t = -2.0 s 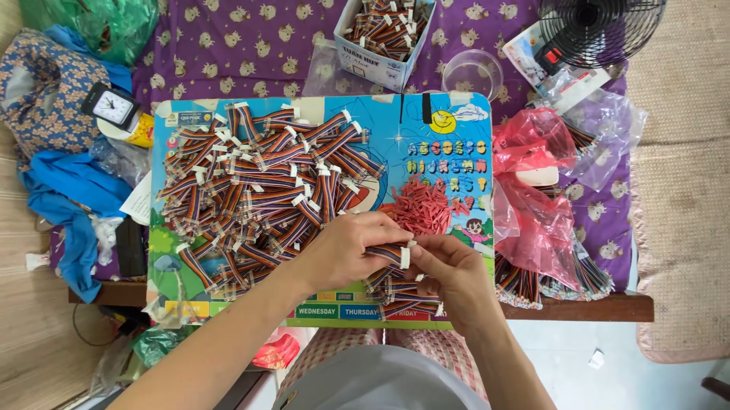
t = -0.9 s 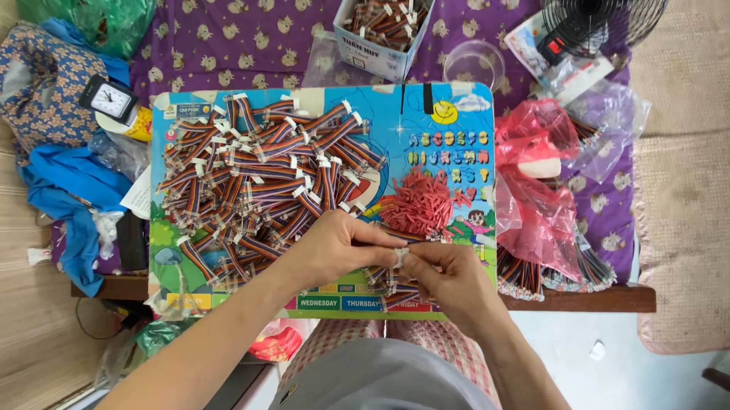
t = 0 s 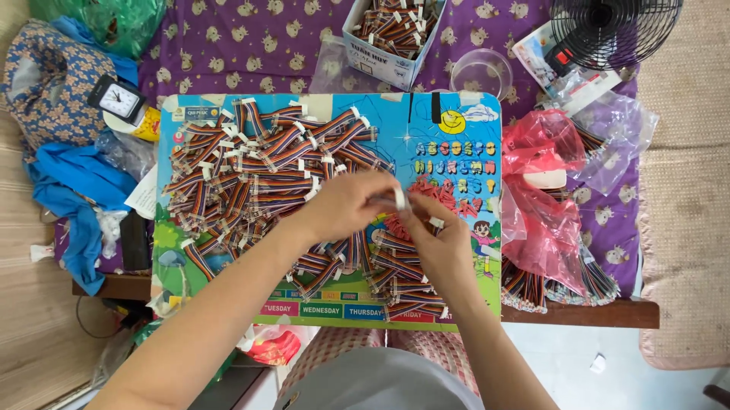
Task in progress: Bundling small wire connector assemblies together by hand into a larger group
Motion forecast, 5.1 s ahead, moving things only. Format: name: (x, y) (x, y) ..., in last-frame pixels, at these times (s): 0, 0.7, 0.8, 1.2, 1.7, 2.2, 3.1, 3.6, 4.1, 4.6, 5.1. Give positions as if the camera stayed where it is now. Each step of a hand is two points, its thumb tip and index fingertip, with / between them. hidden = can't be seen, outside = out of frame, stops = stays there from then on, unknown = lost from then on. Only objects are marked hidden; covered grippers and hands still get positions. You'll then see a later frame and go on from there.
bundle of striped ribbon cables: (435, 231) (453, 245) (454, 249) (453, 267) (451, 281) (441, 277) (435, 251) (465, 268) (458, 274) (452, 286) (451, 274)
striped ribbon cable with white connector: (384, 200) (407, 205) (402, 214) (394, 242) (391, 255) (389, 253) hidden hidden hidden hidden hidden
striped ribbon cable with white connector: hidden hidden hidden hidden hidden hidden (353, 185) (408, 187) (418, 256) (404, 263) (397, 250)
left hand: (389, 204)/(402, 200) (418, 217)/(422, 208) (415, 220)/(423, 217) (402, 248)/(416, 230) (408, 262)/(421, 241) (399, 262)/(404, 248) (364, 198)/(369, 189) (405, 193)/(413, 184) (414, 247)/(434, 244) (424, 261)/(436, 243) (412, 255)/(421, 240)
right hand: (399, 209)/(404, 194) (421, 223)/(420, 219) (421, 229)/(420, 226) (417, 244)/(419, 224) (418, 251)/(408, 256) (400, 258)/(395, 260) (406, 230)/(401, 215) (435, 255)/(435, 249) (436, 241)/(436, 243) (427, 250)/(423, 256) (414, 251)/(411, 253)

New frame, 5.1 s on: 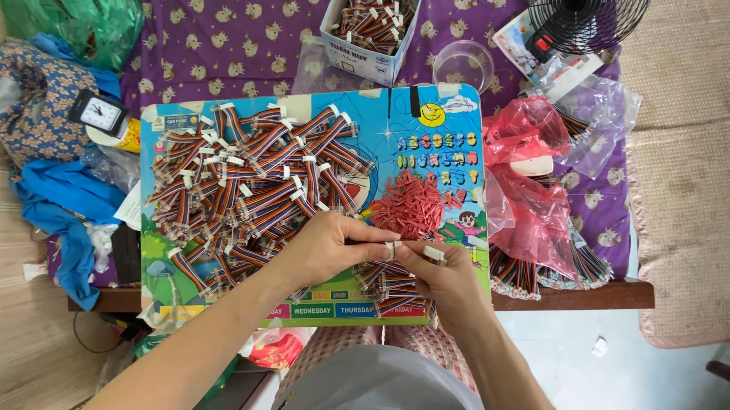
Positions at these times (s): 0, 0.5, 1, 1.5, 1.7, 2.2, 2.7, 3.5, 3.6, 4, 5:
bundle of striped ribbon cables: (432, 268) (443, 271) (418, 265) (448, 256) (456, 252) (459, 254) (458, 263) (457, 259) (451, 260) (438, 266) (450, 241)
striped ribbon cable with white connector: (338, 189) (340, 192) (357, 232) (384, 167) (389, 171) (420, 242) (401, 246) (379, 239) (380, 242) (384, 253) hidden
striped ribbon cable with white connector: (327, 134) (327, 134) (327, 134) (327, 134) (327, 134) (327, 134) (327, 134) (327, 134) (327, 134) (327, 134) (385, 213)
left hand: (389, 251)/(399, 235) (334, 194)/(345, 188) (370, 244)/(387, 239) (393, 181)/(382, 179) (388, 183)/(382, 182) (413, 242)/(425, 229) (406, 243)/(418, 242) (396, 247)/(408, 229) (397, 248)/(408, 230) (400, 262)/(405, 246) (398, 223)/(408, 222)
right hand: (394, 247)/(392, 250) (439, 226)/(437, 234) (412, 238)/(390, 216) (418, 239)/(414, 240) (424, 239)/(421, 231) (427, 233)/(424, 226) (422, 241)/(422, 229) (415, 246)/(424, 230) (409, 248)/(413, 239) (395, 255)/(394, 251) (430, 213)/(420, 218)

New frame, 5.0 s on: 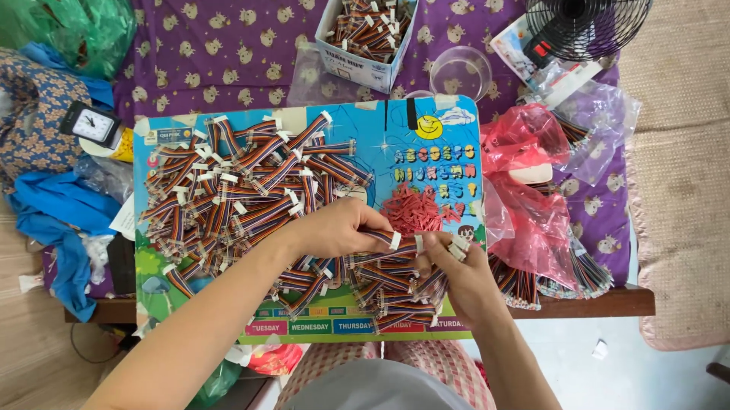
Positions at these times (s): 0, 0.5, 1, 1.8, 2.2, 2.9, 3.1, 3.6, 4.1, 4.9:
bundle of striped ribbon cables: (445, 264) (458, 272) (446, 268) (444, 279) (438, 288) (434, 285) (430, 282) (438, 287) (444, 290) (438, 281)
striped ribbon cable with white connector: (378, 236) (404, 170) (403, 185) (379, 254) (383, 267) (376, 268) (368, 264) hidden hidden hidden
striped ribbon cable with white connector: hidden hidden hidden hidden hidden hidden hidden (286, 220) (383, 195) (384, 238)
left hand: (391, 247)/(401, 246) (410, 178)/(401, 181) (412, 202)/(406, 189) (391, 269)/(401, 246) (387, 271)/(401, 256) (388, 274)/(397, 257) (383, 269)/(387, 258) (295, 228)/(305, 222) (387, 201)/(384, 189) (393, 244)/(405, 234)
right hand: (424, 236)/(414, 239) (426, 251)/(424, 246) (418, 240)/(413, 235) (407, 260)/(407, 248) (401, 266)/(399, 262) (395, 273)/(392, 269) (399, 266)/(400, 273) (411, 262)/(419, 245) (410, 272)/(412, 275) (402, 258)/(403, 255)

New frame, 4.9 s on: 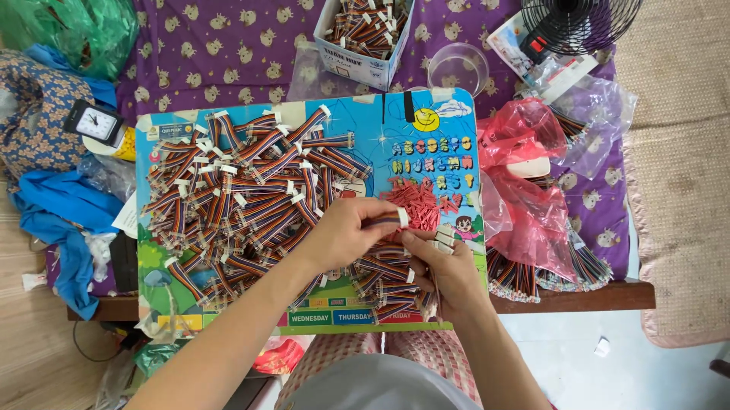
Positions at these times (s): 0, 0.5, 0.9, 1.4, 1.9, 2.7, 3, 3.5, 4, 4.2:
bundle of striped ribbon cables: (439, 262) (443, 269) (443, 275) (442, 269) (426, 272) (409, 293) (429, 281) stops
striped ribbon cable with white connector: (386, 219) (384, 257) (382, 264) (349, 238) (361, 251) (357, 269) (369, 262) (378, 266) (375, 264) (374, 259)
left hand: (394, 224)/(406, 215) (380, 255)/(404, 241) (388, 265)/(404, 231) (371, 242)/(383, 226) (374, 255)/(385, 238) (377, 261)/(382, 258) (372, 268)/(386, 256) (366, 267)/(384, 260) (377, 268)/(387, 255) (379, 261)/(390, 250)
right hand: (404, 240)/(404, 238) (407, 247)/(410, 243) (408, 250)/(404, 253) (404, 247)/(400, 247) (394, 247)/(387, 245) (367, 278)/(365, 285) (388, 271)/(390, 273) (392, 270)/(388, 271) (383, 272)/(379, 281) (389, 266)/(384, 266)

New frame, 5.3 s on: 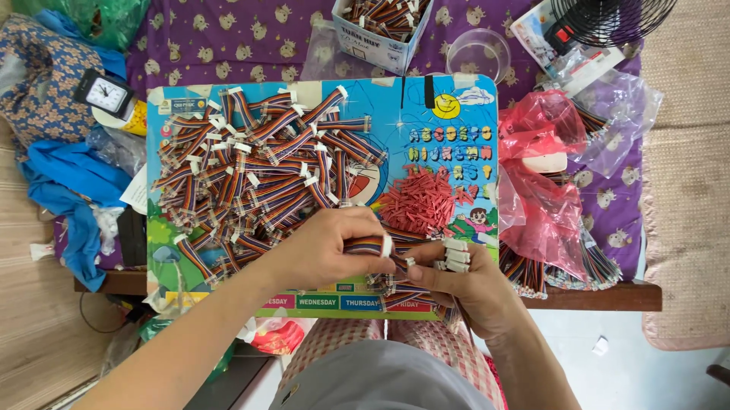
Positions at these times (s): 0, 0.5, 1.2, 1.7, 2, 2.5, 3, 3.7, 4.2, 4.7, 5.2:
bundle of striped ribbon cables: (455, 273) (453, 271) (457, 253) (452, 244) (454, 249) (457, 261) (456, 273) (463, 270) (462, 273) stops
striped ribbon cable with white connector: (367, 245) (358, 219) (394, 187) (394, 199) (391, 204) (387, 243) (381, 256) (388, 253) (384, 248) (391, 250) (383, 249)
left hand: (394, 269)/(385, 262) (382, 235)/(387, 231) (398, 190)/(402, 188) (404, 202)/(407, 210) (414, 223)/(417, 214) (400, 248)/(413, 229) (401, 257)/(418, 240) (400, 259)/(415, 238) (399, 253)/(413, 233) (401, 257)/(412, 243) (402, 268)/(412, 236)
right hand: (409, 274)/(414, 262) (413, 260)/(416, 252) (425, 231)/(424, 227) (418, 219)/(417, 220) (421, 230)/(420, 226) (417, 236)/(416, 224) (414, 257)/(417, 253) (420, 259)/(415, 250) (417, 259)/(416, 253) (411, 257)/(409, 253) (418, 256)/(406, 252)

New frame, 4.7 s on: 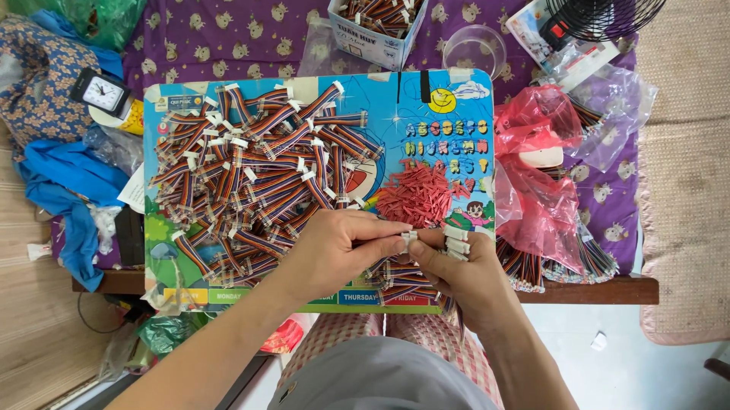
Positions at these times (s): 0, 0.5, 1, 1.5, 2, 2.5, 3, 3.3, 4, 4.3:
bundle of striped ribbon cables: (455, 262) (457, 260) (442, 277) (433, 288) (435, 277) (441, 265) (430, 266) (419, 273) (408, 279) (407, 275)
striped ribbon cable with white connector: (390, 238) (382, 236) (412, 242) (416, 255) (384, 212) (392, 227) (404, 259) (397, 253) (392, 256) (391, 247)
left hand: (400, 243)/(410, 230) (401, 253)/(411, 222) (442, 265)/(452, 225) (422, 271)/(449, 232) (418, 230)/(425, 219) (420, 239)/(420, 192) (404, 266)/(427, 194) (404, 260)/(430, 206) (394, 261)/(416, 228) (396, 253)/(419, 217)
right hand: (410, 245)/(408, 242) (416, 242)/(405, 239) (481, 208)/(415, 187) (473, 201)/(403, 190) (420, 234)/(408, 206) (447, 221)/(412, 208) (450, 207)/(432, 217) (440, 217)/(419, 216) (423, 226)/(403, 229) (430, 216)/(405, 221)

